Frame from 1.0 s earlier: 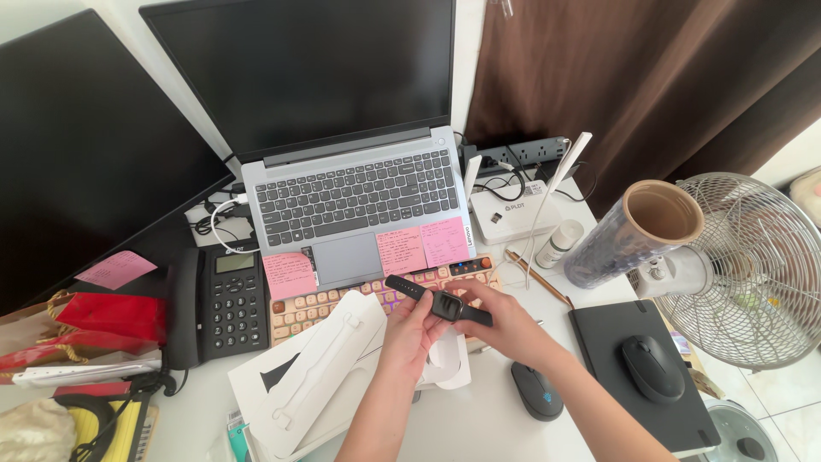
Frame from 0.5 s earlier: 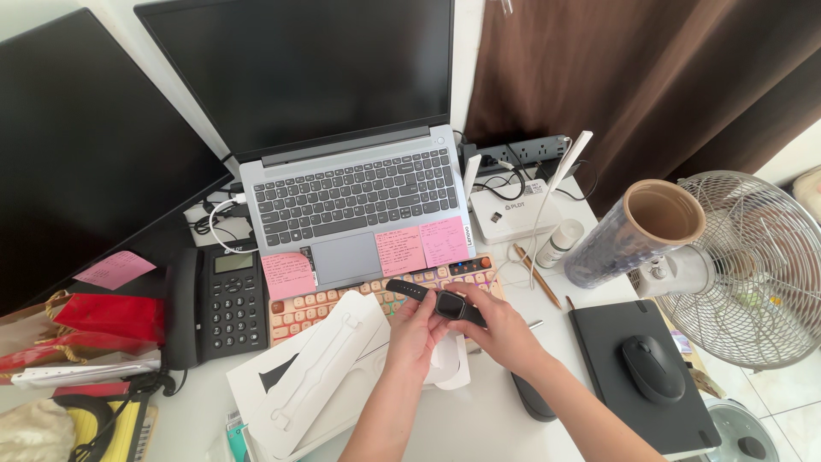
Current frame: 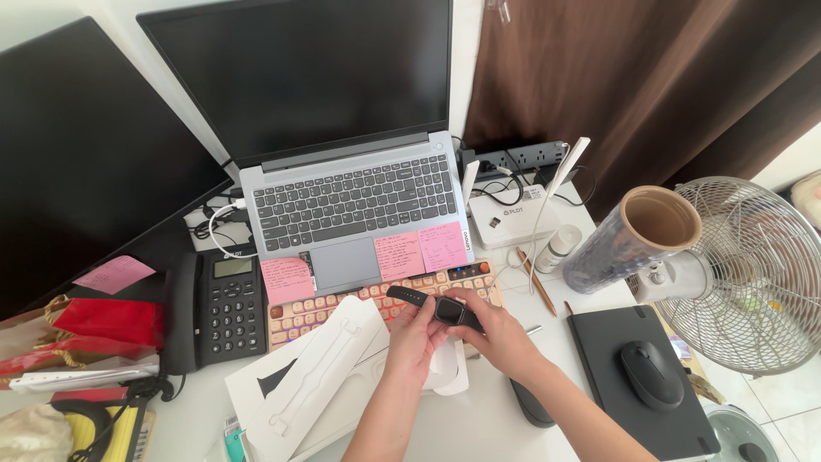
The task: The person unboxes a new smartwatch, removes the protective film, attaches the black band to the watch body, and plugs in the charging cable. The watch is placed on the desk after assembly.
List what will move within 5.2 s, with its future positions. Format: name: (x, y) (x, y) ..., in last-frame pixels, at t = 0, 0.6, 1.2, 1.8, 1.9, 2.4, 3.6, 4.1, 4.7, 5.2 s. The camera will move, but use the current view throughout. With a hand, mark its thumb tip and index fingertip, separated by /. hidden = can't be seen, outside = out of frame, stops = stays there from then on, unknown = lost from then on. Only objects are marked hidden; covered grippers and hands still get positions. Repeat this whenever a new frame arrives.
black smartwatch with band: (448, 311) (454, 308) (452, 308) (449, 313) (450, 318) (448, 325) (449, 323) (440, 349) stops
left hand: (429, 298)/(438, 296) (433, 295)/(442, 293) (432, 298)/(442, 296) (431, 303)/(437, 298) (432, 306)/(433, 297) (431, 313)/(431, 302) (434, 315)/(409, 290) (397, 334)/(370, 305) (399, 333)/(390, 303) (402, 333)/(405, 313)
right hand: (453, 331)/(451, 294) (456, 329)/(455, 290) (456, 327)/(455, 292) (452, 334)/(456, 296) (450, 336)/(454, 300) (448, 347)/(453, 309) (448, 346)/(453, 310) (442, 371)/(440, 332) (431, 373)/(435, 334) (434, 375)/(441, 333)

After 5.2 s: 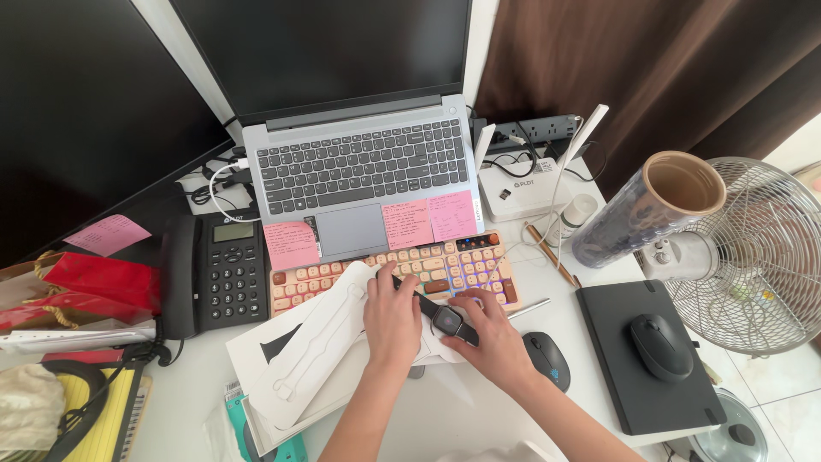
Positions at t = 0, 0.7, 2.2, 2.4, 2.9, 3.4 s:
left hand: (412, 301)/(415, 281) (423, 315)/(433, 293) (426, 318)/(439, 297) (424, 319)/(439, 295) (424, 323)/(439, 297) (422, 316)/(437, 293)
right hand: (444, 343)/(452, 302) (441, 349)/(458, 304) (449, 359)/(462, 297) (460, 365)/(472, 298) unknown

